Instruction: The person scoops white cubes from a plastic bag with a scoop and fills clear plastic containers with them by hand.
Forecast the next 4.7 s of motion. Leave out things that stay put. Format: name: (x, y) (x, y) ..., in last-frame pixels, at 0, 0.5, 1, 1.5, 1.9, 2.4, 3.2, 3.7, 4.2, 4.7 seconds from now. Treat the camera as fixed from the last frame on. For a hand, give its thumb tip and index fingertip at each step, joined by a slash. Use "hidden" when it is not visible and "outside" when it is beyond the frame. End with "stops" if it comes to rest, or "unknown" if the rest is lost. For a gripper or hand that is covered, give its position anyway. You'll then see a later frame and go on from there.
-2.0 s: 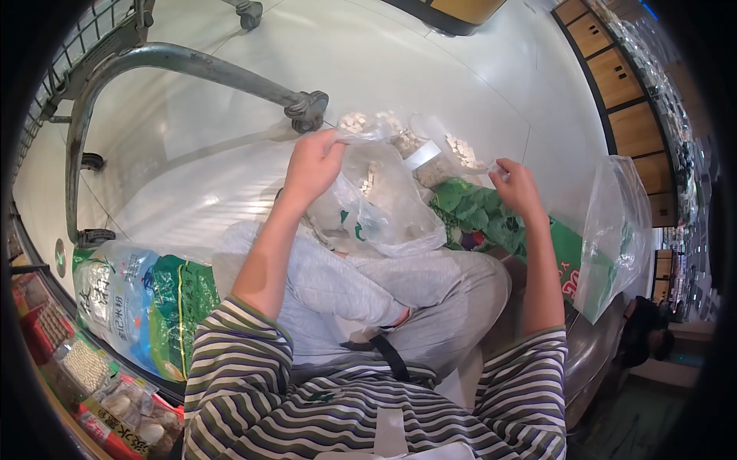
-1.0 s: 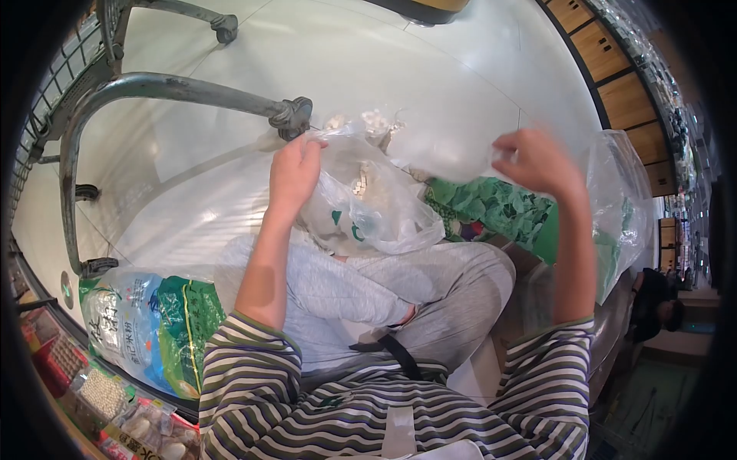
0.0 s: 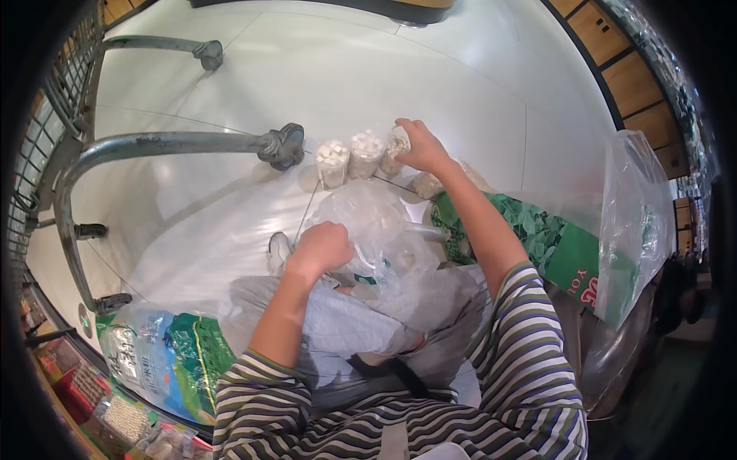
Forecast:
translucent plastic bag of white cubes: (366, 233) (364, 245) (359, 249) (351, 258) (319, 254) stops
clear container partly filled with cubes: (395, 153) (406, 158) (406, 166) (391, 186) (370, 212) (356, 213) (370, 219) (369, 228) (396, 221) (394, 229)
left hand: (343, 244)/(336, 246) (346, 245)/(338, 245) (344, 245)/(339, 245) (351, 255)/(356, 213) (343, 186)/(374, 184) (327, 188)/(361, 182) (344, 200)/(376, 204) (340, 209)/(364, 206) (395, 246)/(386, 203) (415, 268)/(375, 194)
right hand: (396, 155)/(401, 121) (421, 155)/(429, 117) (421, 166)/(431, 124) (411, 181)/(430, 136) (381, 214)/(388, 152) (353, 192)/(363, 144) (374, 191)/(379, 149) (379, 189)/(379, 151) (443, 175)/(442, 139) (441, 178)/(439, 139)

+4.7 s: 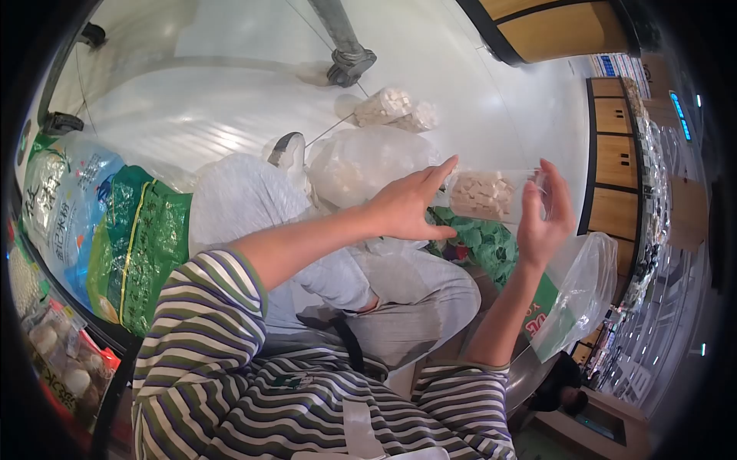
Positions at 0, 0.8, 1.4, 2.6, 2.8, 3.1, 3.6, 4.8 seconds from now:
translucent plastic bag of white cubes: (366, 175) (366, 175) (369, 183) (370, 178) (371, 180) (371, 180) (376, 180) (420, 242)
clear container partly filled with cubes: (489, 194) (484, 194) (476, 139) (442, 143) stops
left hand: (446, 235)/(451, 159) (447, 225)/(456, 153) (415, 234)/(406, 215) (412, 236)/(408, 222) (413, 233)/(406, 218) (414, 235)/(405, 221) (421, 227)/(410, 214) (416, 146)/(432, 183)
right hand: (532, 184)/(544, 161) (521, 186)/(532, 165) (496, 124)/(510, 121) (458, 168)/(477, 156) (458, 169)/(478, 161) (457, 169)/(478, 162) (474, 174)/(496, 167) (498, 200)/(520, 181)

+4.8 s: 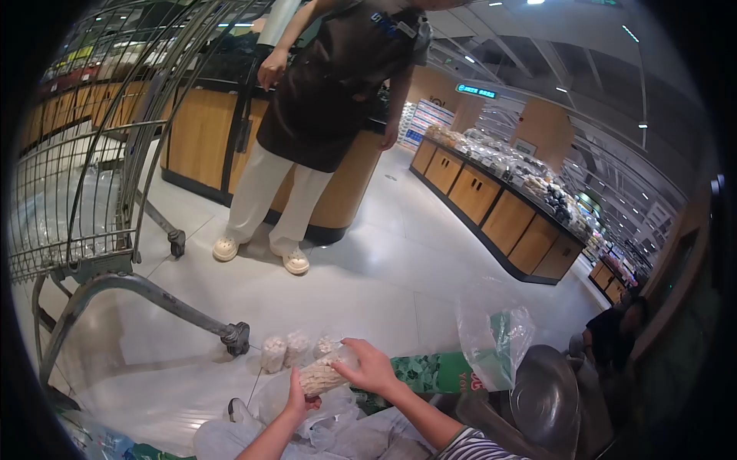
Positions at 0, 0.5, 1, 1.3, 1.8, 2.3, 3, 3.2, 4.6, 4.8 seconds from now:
clear plastic scoop: hidden hidden hidden hidden hidden (332, 389) hidden hidden (332, 388) (352, 394)
translucent plastic bag of white cubes: (317, 412) (317, 412) (317, 412) (317, 412) (317, 412) (317, 395) (320, 393) (311, 391) (316, 387) (319, 389)
clear container full of cubes: (326, 373) (328, 376) (328, 378) (335, 375) (368, 356) (388, 338) (381, 330) (371, 339) (350, 352) (350, 352)
left hand: (292, 367)/(323, 378) (295, 369)/(327, 382) (295, 369)/(329, 385) (299, 369)/(334, 382) (314, 371)/(332, 380) (315, 397)/(310, 396) (304, 375)/(298, 381) (284, 376)/(273, 380) (275, 375)/(266, 383) (270, 362)/(266, 383)
right hand: (336, 364)/(345, 341) (338, 366)/(345, 341) (333, 370)/(338, 338) (344, 368)/(355, 333) (388, 339)/(395, 316) (401, 322)/(412, 309) (385, 321)/(399, 300) (369, 329)/(384, 309) (367, 401)/(373, 393) (383, 404)/(392, 397)

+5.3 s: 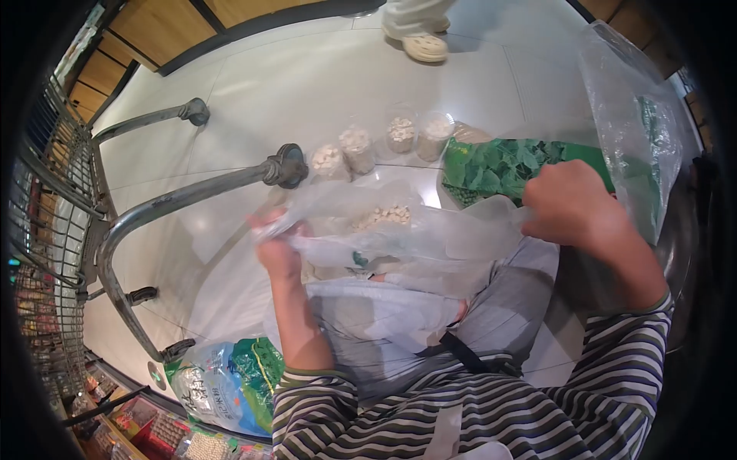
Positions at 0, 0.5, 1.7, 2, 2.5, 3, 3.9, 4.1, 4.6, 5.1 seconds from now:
clear plastic scoop: (472, 230) hidden (452, 233) (412, 12) (445, 9) (446, 149) (410, 276) (394, 243) (415, 238) (423, 234)
translucent plastic bag of white cubes: (386, 236) (420, 233) (363, 266) (351, 266) (327, 258) (319, 269) (337, 277) (344, 256) (395, 251) (402, 245)
left hand: (242, 210)/(279, 232) (291, 207)/(294, 197) (233, 268)/(222, 226) (244, 245)/(251, 215) (236, 246)/(243, 227) (299, 258)/(292, 220) (305, 238)/(312, 238) (259, 231)/(294, 232) (352, 219)/(339, 201) (367, 230)/(360, 231)
right hand: (539, 223)/(548, 213) (527, 225)/(545, 210) (455, 181)/(462, 183) (444, 152)/(462, 156) (469, 148)/(486, 151) (534, 175)/(534, 163) (469, 264)/(490, 251) (440, 238)/(456, 229) (456, 235)/(455, 236) (452, 229)/(453, 229)

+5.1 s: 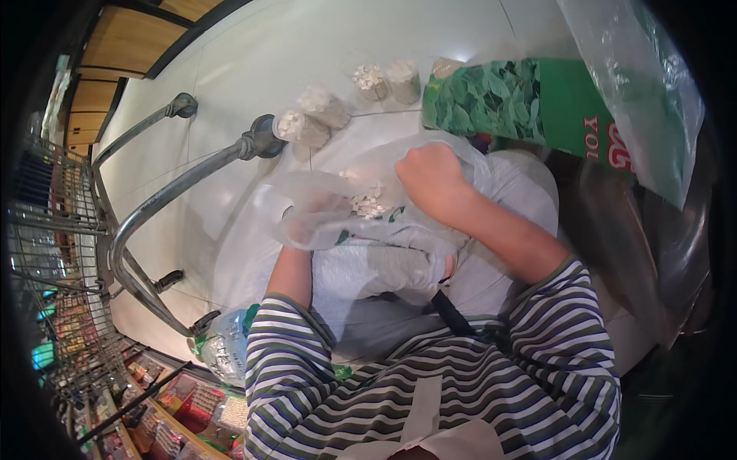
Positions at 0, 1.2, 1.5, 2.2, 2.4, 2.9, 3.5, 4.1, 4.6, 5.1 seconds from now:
clear plastic scoop: (378, 190) (372, 185) (363, 187) (331, 188) (315, 188) (312, 210) (325, 201) (340, 195) (337, 192) (339, 164)
translucent plastic bag of white cubes: (368, 201) (369, 202) (367, 203) (363, 205) (365, 199) (388, 186) (382, 182) (383, 182) (383, 179) (374, 190)
left hand: (340, 187)/(339, 188) (326, 167)/(338, 166) (335, 158)/(350, 161) (334, 180)/(329, 169) (331, 170)/(334, 164) (323, 168)/(337, 164) (310, 174)/(330, 166) (336, 168)/(347, 163) (341, 168)/(343, 160) (334, 183)/(321, 158)
right hand: (416, 179)/(418, 179) (406, 177)/(404, 174) (385, 184)/(387, 178) (373, 194)/(368, 188) (344, 191)/(343, 176) (315, 245)/(324, 231) (305, 251)/(309, 236) (312, 251)/(315, 233) (312, 262)/(313, 245) (346, 137)/(349, 144)

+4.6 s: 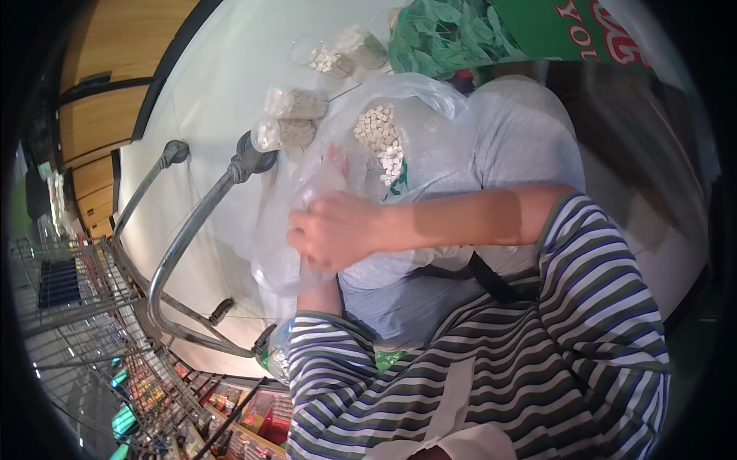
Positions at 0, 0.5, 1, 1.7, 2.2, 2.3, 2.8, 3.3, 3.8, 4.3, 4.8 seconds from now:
clear plastic scoop: (320, 190) (306, 164) (307, 156) (313, 147) (310, 147) (305, 152) (309, 144) (302, 158) (294, 195) (307, 188) (310, 183)
translucent plastic bag of white cubes: (374, 155) (367, 170) (353, 163) (355, 161) (349, 162) (349, 161) (353, 160) (344, 170) (342, 160) (348, 157) (353, 153)
left hand: (325, 160)/(327, 150) (323, 179)/(303, 158) (278, 179)/(286, 165) (307, 181)/(295, 172) (294, 178)/(280, 161) (307, 175)/(279, 158) (262, 183)/(271, 162) (297, 180)/(289, 156) (285, 189)/(298, 164) (289, 199)/(302, 173) (288, 191)/(302, 167)
right hand: (318, 269)/(312, 252) (300, 135)/(309, 139) (346, 93)/(343, 107) (353, 85)/(345, 101) (358, 78)/(350, 95) (359, 79)/(349, 96) (344, 82)/(338, 96) (295, 137)/(306, 138) (306, 239)/(302, 223) (318, 245)/(316, 235) (324, 243)/(319, 235)

